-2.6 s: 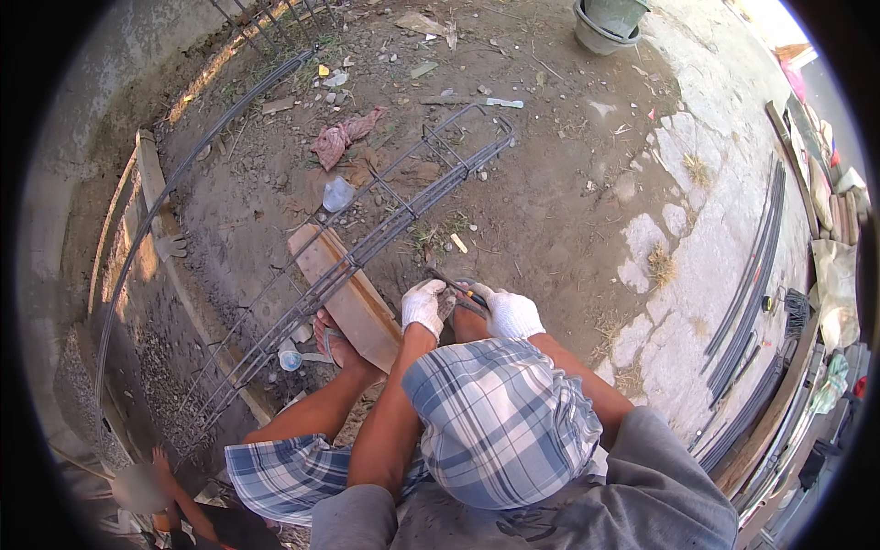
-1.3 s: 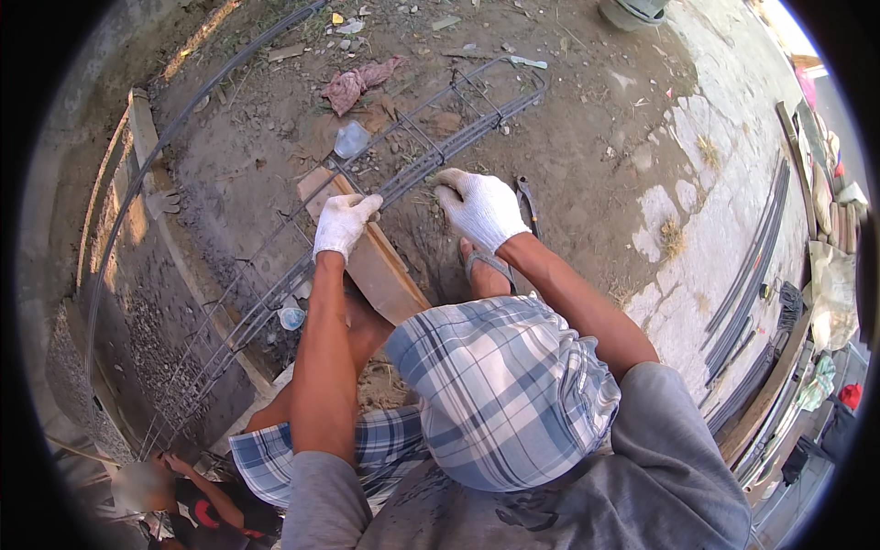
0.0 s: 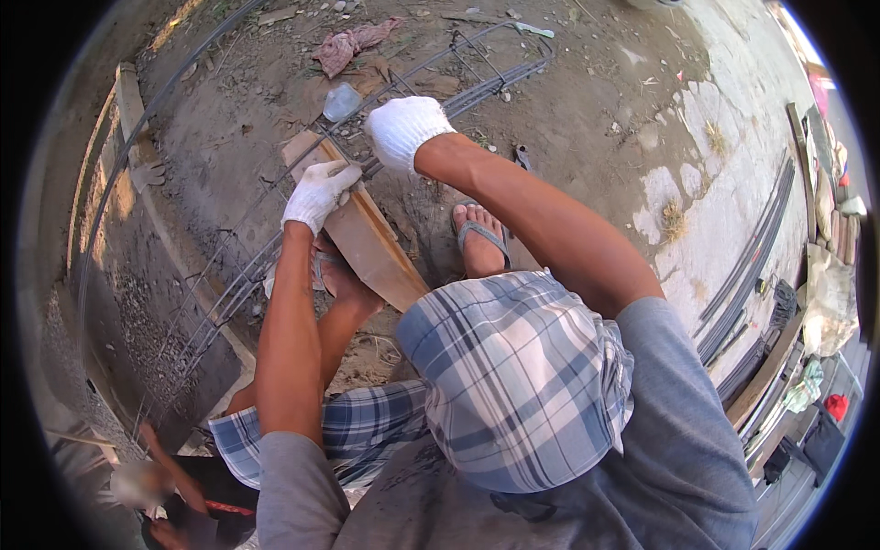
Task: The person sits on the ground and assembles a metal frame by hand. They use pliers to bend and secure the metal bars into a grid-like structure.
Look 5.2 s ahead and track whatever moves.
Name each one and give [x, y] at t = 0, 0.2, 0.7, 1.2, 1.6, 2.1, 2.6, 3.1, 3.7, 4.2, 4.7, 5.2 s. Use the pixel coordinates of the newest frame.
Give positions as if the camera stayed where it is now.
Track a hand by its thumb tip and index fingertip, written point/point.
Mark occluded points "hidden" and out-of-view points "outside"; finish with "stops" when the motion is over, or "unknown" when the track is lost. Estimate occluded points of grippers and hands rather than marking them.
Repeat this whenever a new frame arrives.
long steel rebar frame: [346, 162] [336, 164] [341, 169] [335, 167] [335, 163] [336, 163] [335, 167] stops
right hand: [383, 142]/[385, 138] [381, 139]/[381, 137] [382, 138]/[385, 134] [362, 151]/[363, 140] [357, 157]/[369, 147] [374, 181]/[377, 178] [380, 184]/[383, 181] [365, 213]/[360, 201] [375, 209]/[368, 192] [355, 159]/[356, 155] [334, 163]/[350, 158] [358, 174]/[371, 184]

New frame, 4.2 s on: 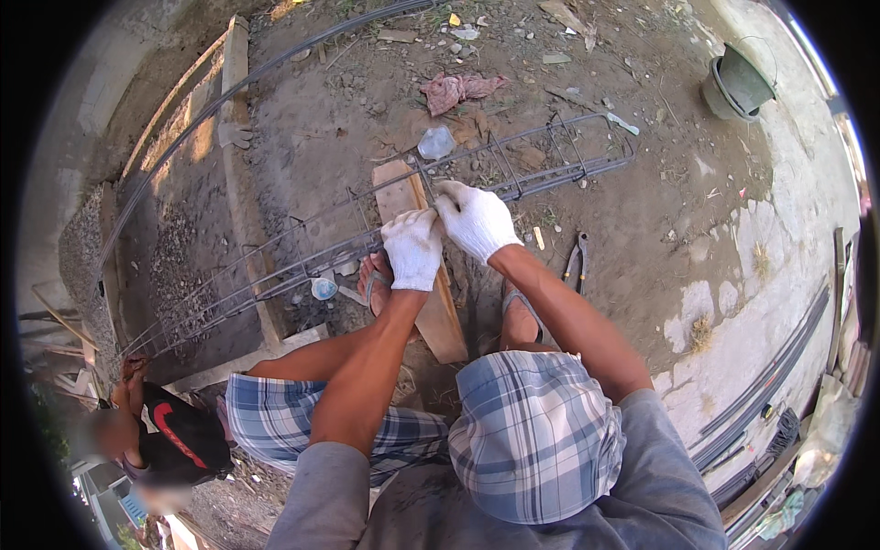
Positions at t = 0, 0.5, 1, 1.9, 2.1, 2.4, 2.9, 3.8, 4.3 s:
steel pliers with black and yellow handles: [577, 261] [577, 261] [577, 261] [577, 261] [577, 261] [578, 262] [551, 268] [466, 253] [469, 267]
left hand: [439, 221]/[431, 218] [435, 226]/[427, 226] [439, 223]/[435, 218] [444, 217]/[433, 217] [447, 214]/[437, 215] [440, 217]/[432, 221] [442, 214]/[435, 226] [451, 212]/[445, 209] [452, 203]/[439, 210]
right hand: [441, 204]/[442, 200] [421, 199]/[435, 200] [440, 217]/[446, 230] [452, 226]/[453, 225] [477, 217]/[478, 213] [553, 284]/[586, 276] [547, 278]/[543, 279] [499, 271]/[491, 244] [479, 295]/[482, 281]

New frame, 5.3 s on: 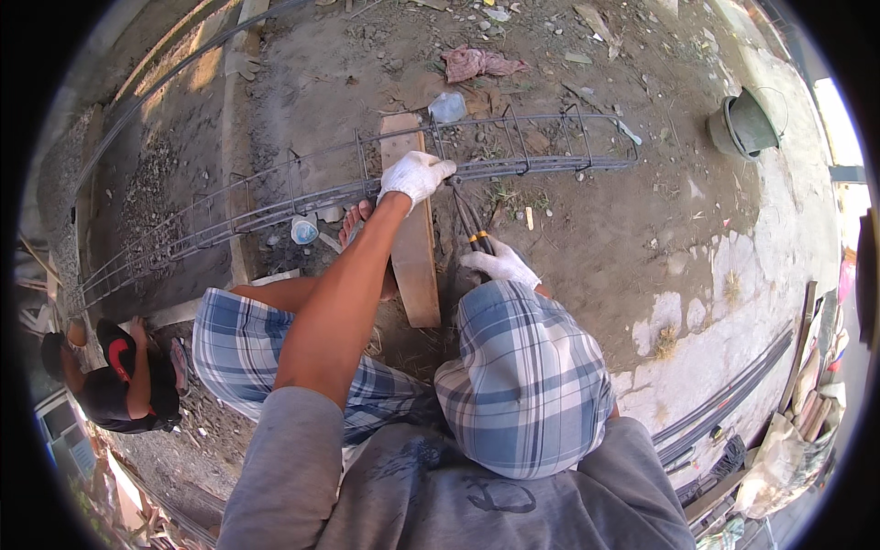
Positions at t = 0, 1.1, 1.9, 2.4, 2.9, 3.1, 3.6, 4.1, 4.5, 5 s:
steel pliers with black and yellow handles: [472, 227] [472, 227] [472, 232] [484, 217] [484, 234] [506, 245] [601, 270] [608, 271] stops
left hand: [460, 165]/[444, 171] [455, 166]/[440, 168] [462, 164]/[449, 168] [447, 155]/[436, 154] [461, 234]/[455, 231] [469, 269]/[461, 260] [463, 267]/[441, 249] [462, 275]/[442, 251] [469, 274]/[457, 260] [473, 244]/[475, 244]
right hand: [474, 252]/[482, 246] [486, 241]/[479, 256] [492, 245]/[480, 257] [491, 244]/[507, 218] [493, 249]/[491, 255] [510, 266]/[503, 263] [563, 294]/[577, 281] [488, 238]/[487, 229] [518, 212]/[514, 213] [499, 248]/[493, 248]

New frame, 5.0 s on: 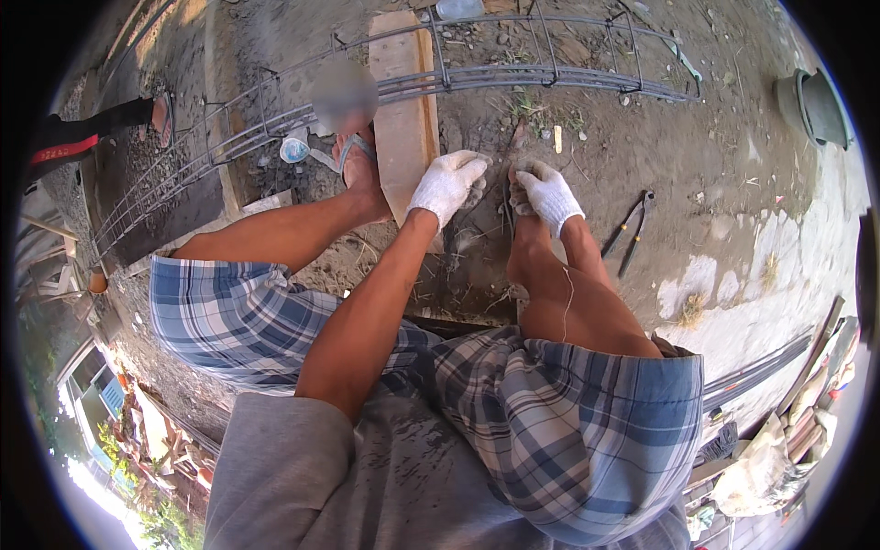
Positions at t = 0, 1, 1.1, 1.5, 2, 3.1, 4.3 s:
long steel rebar frame: [406, 76] hidden hidden hidden hidden [522, 34] [556, 22]
left hand: [483, 165]/[487, 164] [589, 124]/[603, 133] [589, 107]/[603, 107] [586, 117]/[596, 105] [566, 92]/[582, 104] [567, 13]/[552, 20] [620, 70]/[606, 94]
right hand: [517, 170]/[511, 169] [617, 236]/[619, 224] [605, 242]/[608, 228] [610, 225]/[615, 189] [611, 160]/[606, 147] [658, 61]/[655, 59] [637, 119]/[650, 104]

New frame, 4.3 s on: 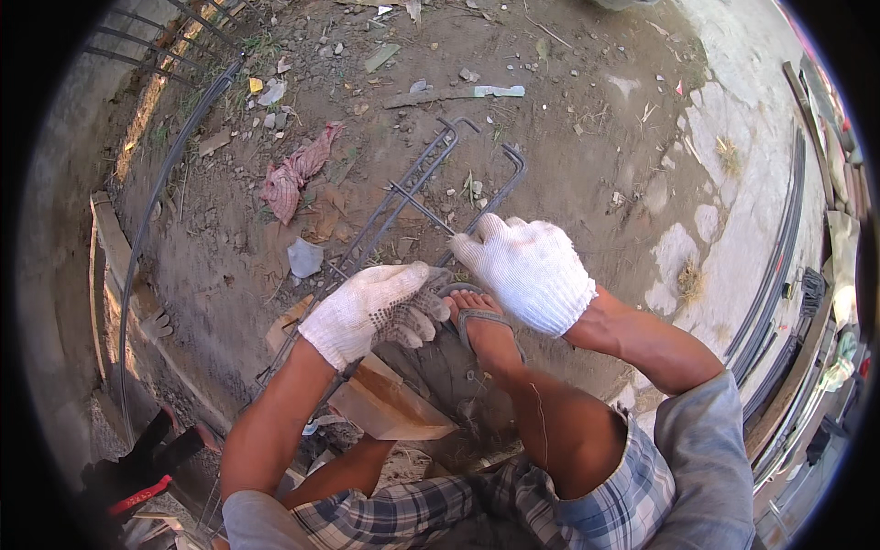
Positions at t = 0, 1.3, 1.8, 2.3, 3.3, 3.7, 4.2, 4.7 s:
left hand: [424, 275]/[441, 283] [440, 341]/[442, 333] [430, 346]/[459, 316] [399, 234]/[381, 214] [391, 197]/[381, 191] [391, 196]/[387, 192] [393, 196]/[378, 186] [393, 196]/[393, 174]
right hand: [481, 280]/[480, 251] [480, 331]/[473, 318] [473, 330]/[465, 345] [480, 110]/[476, 102] [448, 121]/[437, 101] [451, 111]/[447, 116] [459, 115]/[449, 105] [471, 117]/[467, 111]

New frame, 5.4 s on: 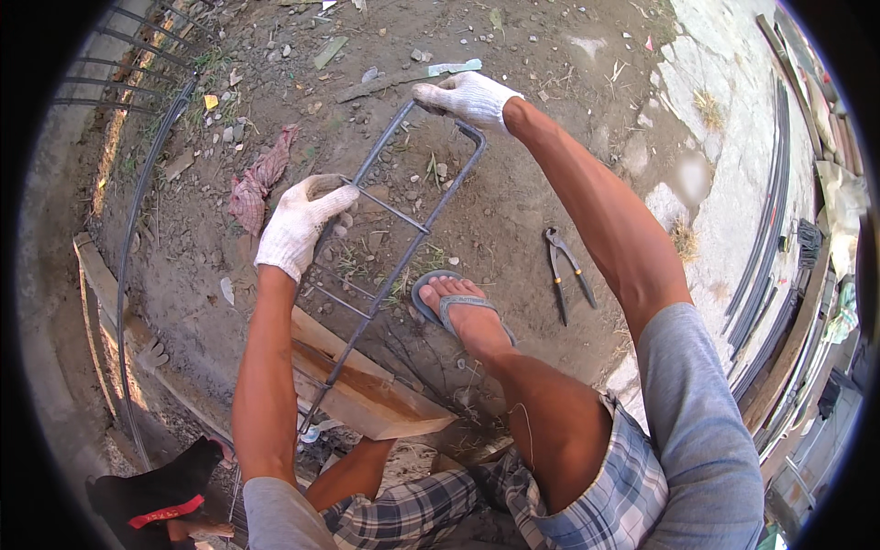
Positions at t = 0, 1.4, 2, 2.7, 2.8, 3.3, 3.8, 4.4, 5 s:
long steel rebar frame: [341, 307] [319, 296] [321, 299] [318, 297] [317, 294] stops
left hand: [350, 191]/[345, 182] [331, 170]/[326, 197] [325, 172]/[321, 200] [321, 176]/[330, 205] [324, 178]/[332, 207] [324, 170]/[324, 195] [325, 165]/[325, 193] [329, 167]/[334, 176] [324, 180]/[329, 167]
right hand: [411, 94]/[438, 113] [412, 75]/[424, 84] [397, 93]/[404, 97] [394, 95]/[400, 105] [408, 76]/[412, 89] [444, 60]/[445, 63] [383, 106]/[388, 102] [320, 112]/[314, 113] [287, 139]/[290, 131]

